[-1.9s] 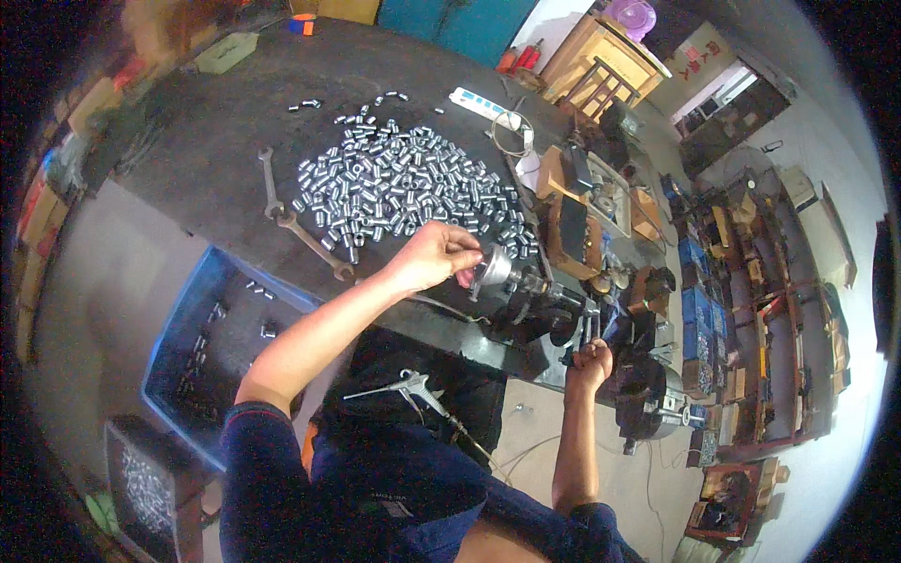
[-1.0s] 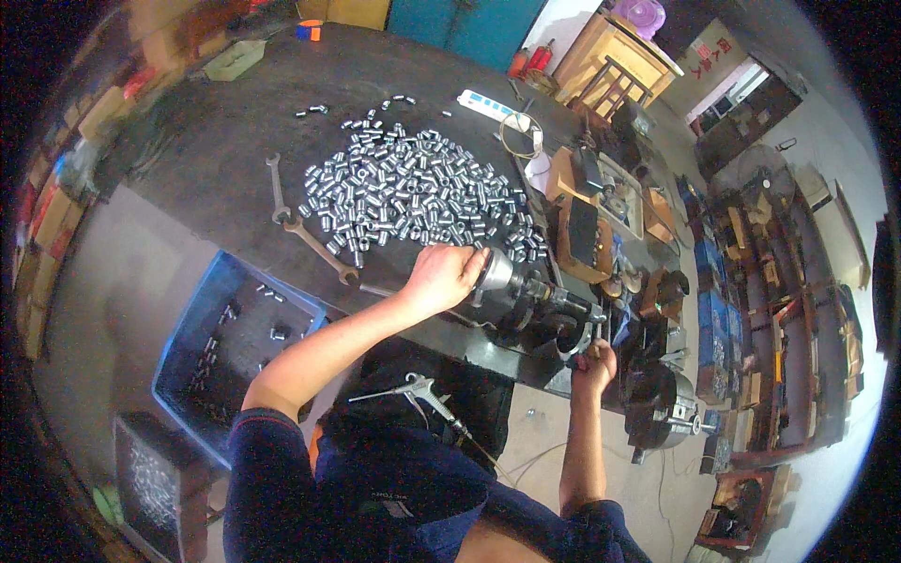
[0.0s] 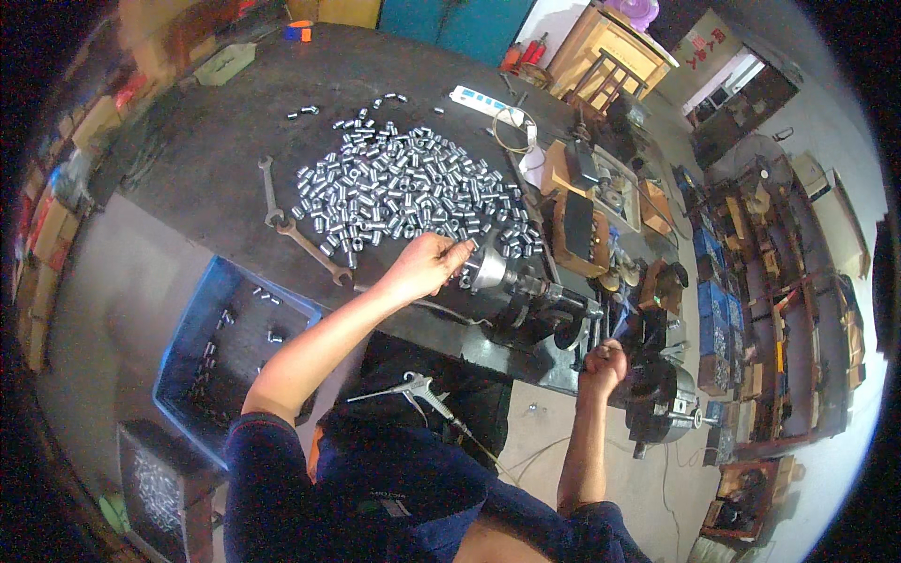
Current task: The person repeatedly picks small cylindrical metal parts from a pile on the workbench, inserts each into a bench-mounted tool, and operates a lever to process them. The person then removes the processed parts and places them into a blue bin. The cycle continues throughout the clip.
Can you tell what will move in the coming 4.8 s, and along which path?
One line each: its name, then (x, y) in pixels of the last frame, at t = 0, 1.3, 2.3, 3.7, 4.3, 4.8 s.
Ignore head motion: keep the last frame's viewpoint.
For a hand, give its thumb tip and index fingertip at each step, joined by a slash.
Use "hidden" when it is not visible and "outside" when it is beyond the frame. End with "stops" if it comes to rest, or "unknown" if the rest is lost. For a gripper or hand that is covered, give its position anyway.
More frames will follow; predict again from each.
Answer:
metal crank handle: (598, 342) (588, 333) (599, 346) (593, 337) (601, 341) (608, 322)
small cylindrical metal part: hidden hidden (477, 262) (472, 259) (467, 260) (312, 290)
left hand: (471, 246)/(452, 274) (450, 280)/(456, 263) (474, 261)/(480, 258) (475, 248)/(463, 264) (465, 247)/(451, 270) (307, 280)/(307, 301)
right hand: (617, 342)/(609, 345) (601, 335)/(594, 332) (624, 345)/(616, 346) (610, 337)/(601, 341) (626, 340)/(615, 344) (649, 322)/(638, 318)

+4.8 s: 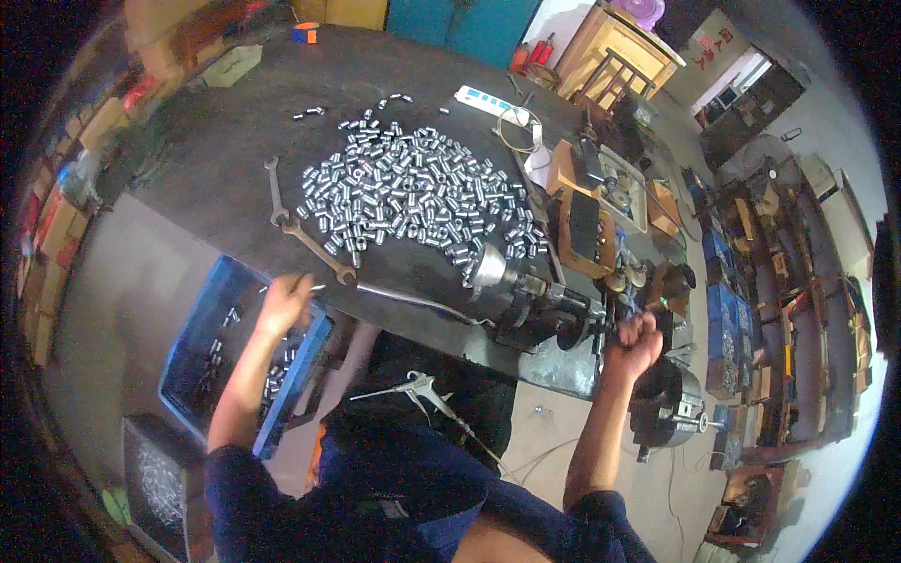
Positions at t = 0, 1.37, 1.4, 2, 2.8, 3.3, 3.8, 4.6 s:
metal crank handle: (612, 325) (591, 339) (591, 338) (600, 339) (604, 314) (619, 328) (595, 332) (613, 302)
left hand: (312, 278)/(312, 299) (463, 297)/(455, 290) (462, 297)/(454, 289) (474, 261)/(479, 255) (482, 248)/(466, 271) stops
right hand: (654, 325)/(643, 321) (600, 340)/(596, 338) (600, 340)/(596, 338) (606, 345)/(601, 344) (614, 303)/(604, 301) (656, 314)/(644, 321) (603, 331)/(597, 332) (635, 285)/(631, 285)

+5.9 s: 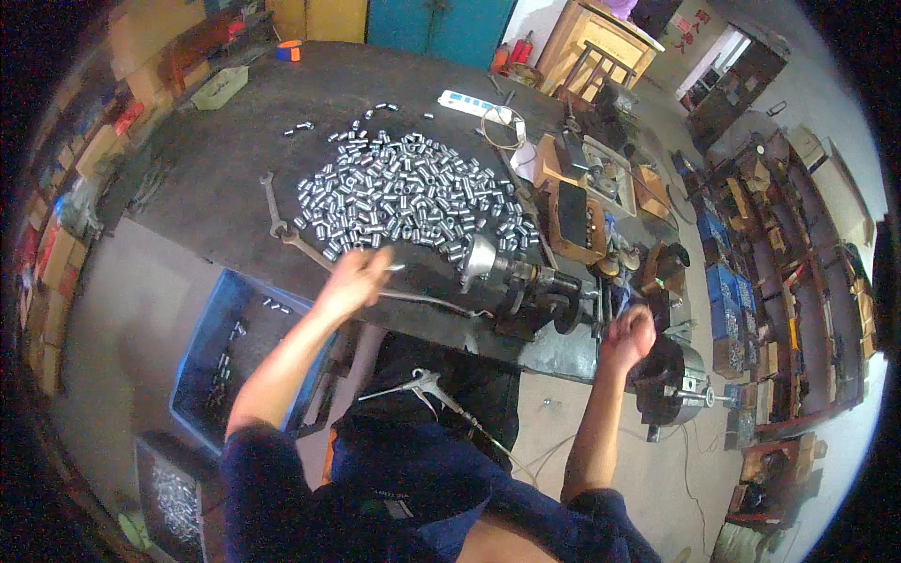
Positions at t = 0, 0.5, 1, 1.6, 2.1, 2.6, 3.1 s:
metal crank handle: (608, 324) (589, 312) (590, 313) (596, 314) (599, 330) (604, 276) (594, 303)
left hand: (385, 251)/(379, 283) (274, 353)/(265, 358) (458, 290)/(452, 283) (457, 250)/(461, 249) (464, 253)/(467, 247) (471, 247)/(456, 274) (465, 237)/(452, 268)
right hand: (638, 308)/(628, 312) (598, 305)/(592, 307) (598, 311)/(590, 312) (599, 315)/(593, 317) (618, 326)/(611, 329) (625, 259)/(614, 260) (593, 297)/(588, 288)

